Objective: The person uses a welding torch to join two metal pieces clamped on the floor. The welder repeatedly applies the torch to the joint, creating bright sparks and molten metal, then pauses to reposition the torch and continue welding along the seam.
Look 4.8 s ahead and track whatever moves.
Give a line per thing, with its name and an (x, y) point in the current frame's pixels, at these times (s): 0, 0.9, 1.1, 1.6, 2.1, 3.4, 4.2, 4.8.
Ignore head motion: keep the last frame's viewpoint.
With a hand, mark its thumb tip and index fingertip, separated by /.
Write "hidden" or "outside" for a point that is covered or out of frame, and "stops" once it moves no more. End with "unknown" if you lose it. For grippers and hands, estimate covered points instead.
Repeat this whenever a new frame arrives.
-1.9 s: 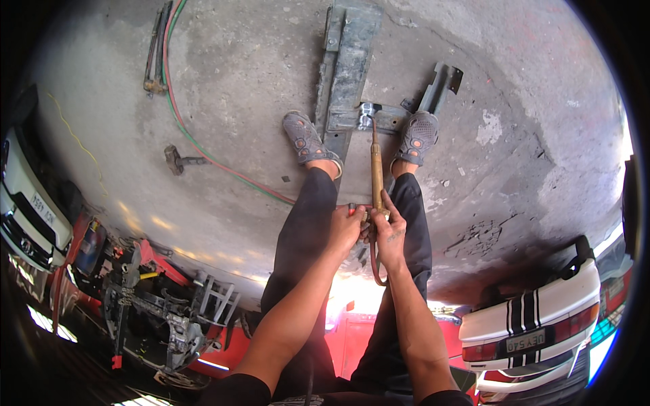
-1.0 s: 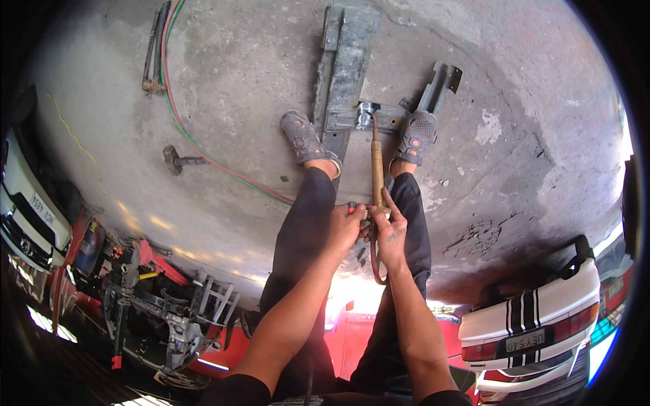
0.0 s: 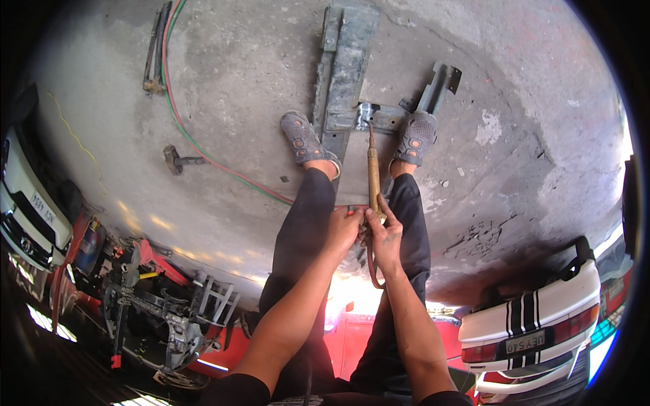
right hand: (368, 210)/(378, 198) (374, 210)/(381, 195) (374, 210)/(380, 194) (373, 208)/(380, 193) (370, 210)/(378, 197) (369, 212)/(376, 199) (370, 204)/(378, 192) (374, 198)/(382, 186)

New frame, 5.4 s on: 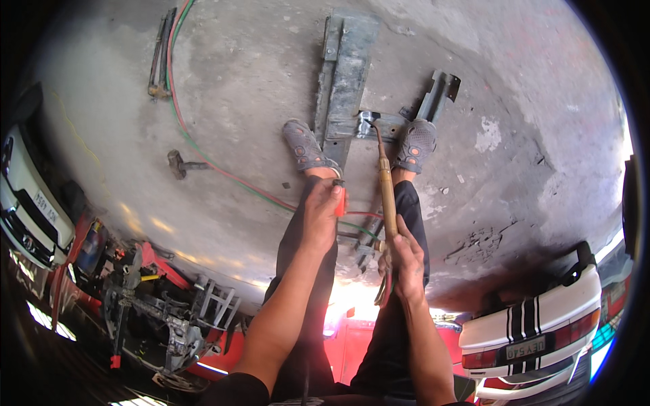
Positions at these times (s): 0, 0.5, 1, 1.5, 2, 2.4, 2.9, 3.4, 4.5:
brass gas welding torch: (387, 191) (367, 222) (373, 222) (383, 217) (369, 222) (364, 223) (394, 204) (386, 170) (384, 171)
small red lighter: (340, 199) (301, 137) (307, 147) (323, 166) (308, 146) (310, 144) (350, 186) (356, 214) (356, 208)
left hand: (341, 184)/(344, 181) (292, 114)/(307, 132) (302, 130)/(316, 144) (321, 144)/(335, 158) (296, 125)/(317, 139) (303, 125)/(319, 143) (366, 185)/(363, 196) (368, 212)/(374, 217) (371, 206)/(373, 217)
right hand: (400, 235)/(398, 218) (405, 292)/(390, 260) (405, 287)/(389, 256) (404, 279)/(396, 248) (379, 300)/(387, 253) (377, 302)/(385, 253) (397, 267)/(403, 238) (385, 211)/(393, 194) (385, 211)/(391, 193)

